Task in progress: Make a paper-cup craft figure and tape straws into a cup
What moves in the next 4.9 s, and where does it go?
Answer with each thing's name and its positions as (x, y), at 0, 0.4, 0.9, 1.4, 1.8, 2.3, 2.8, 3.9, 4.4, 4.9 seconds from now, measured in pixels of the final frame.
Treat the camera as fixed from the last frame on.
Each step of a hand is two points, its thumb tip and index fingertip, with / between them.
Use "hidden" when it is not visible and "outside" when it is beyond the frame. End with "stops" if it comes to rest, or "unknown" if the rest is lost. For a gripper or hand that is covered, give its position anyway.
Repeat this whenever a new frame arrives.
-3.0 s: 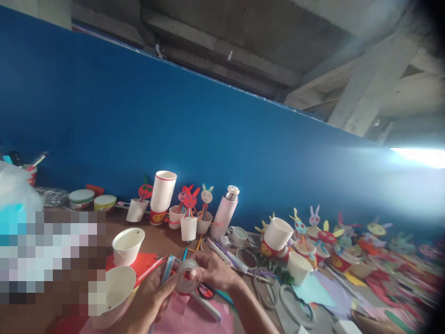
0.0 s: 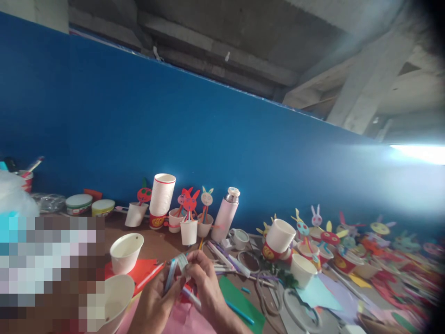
bunch of light blue straws: (168, 286) (164, 288) (168, 288) (170, 290) (167, 289) (168, 290) (169, 288) (168, 288) (166, 295) (166, 296)
left hand: (193, 279)/(184, 274) (187, 265)/(180, 275) (190, 274)/(185, 265) (193, 280)/(186, 268) (188, 269)/(186, 269) (189, 277)/(184, 267) (189, 273)/(185, 267) (188, 273)/(183, 272) (182, 264)/(175, 281) (180, 264)/(176, 279)
right hand: (189, 270)/(188, 262) (186, 274)/(187, 274) (191, 277)/(189, 273) (189, 270)/(190, 272) (189, 280)/(191, 274) (188, 274)/(190, 275) (189, 276)/(189, 273) (189, 279)/(188, 274) (189, 282)/(187, 275) (186, 278)/(186, 275)

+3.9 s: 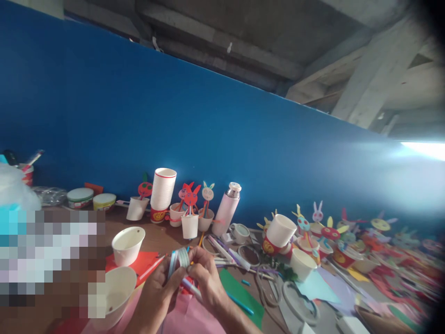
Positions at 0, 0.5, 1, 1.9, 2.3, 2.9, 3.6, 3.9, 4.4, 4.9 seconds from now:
bunch of light blue straws: (170, 280) (167, 287) (168, 288) (166, 291) stops
left hand: (189, 266)/(184, 265) (183, 257)/(177, 273) (181, 257)/(177, 271) (183, 257)/(173, 272) unknown
right hand: (190, 272)/(189, 266) (190, 275)/(188, 268) (187, 270)/(187, 267) (187, 274)/(184, 266) (179, 271)/(183, 264) (183, 272)/(186, 267) (185, 268)/(183, 259) (185, 271)/(183, 258) (183, 270)/(183, 263) (183, 269)/(184, 263)

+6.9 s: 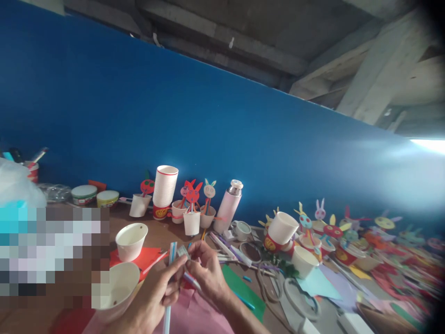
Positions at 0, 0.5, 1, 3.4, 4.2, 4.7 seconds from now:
left hand: (189, 253)/(178, 269) (182, 247)/(176, 265) (184, 247)/(175, 269) (186, 249)/(179, 265) (185, 249)/(179, 265) (178, 246)/(175, 266)

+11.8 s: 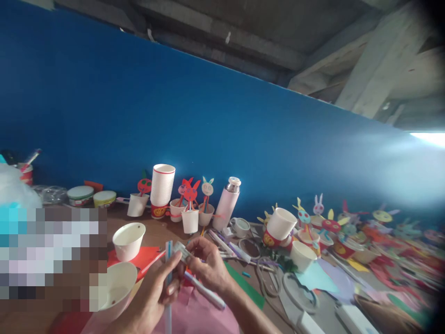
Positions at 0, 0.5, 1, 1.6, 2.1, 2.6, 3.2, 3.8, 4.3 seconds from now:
left hand: (180, 251)/(178, 267) (177, 248)/(174, 259) (180, 251)/(176, 266) (179, 249)/(174, 266) (179, 250)/(175, 266) (181, 248)/(177, 266) (179, 248)/(177, 262) (181, 249)/(177, 265) (181, 246)/(177, 261)

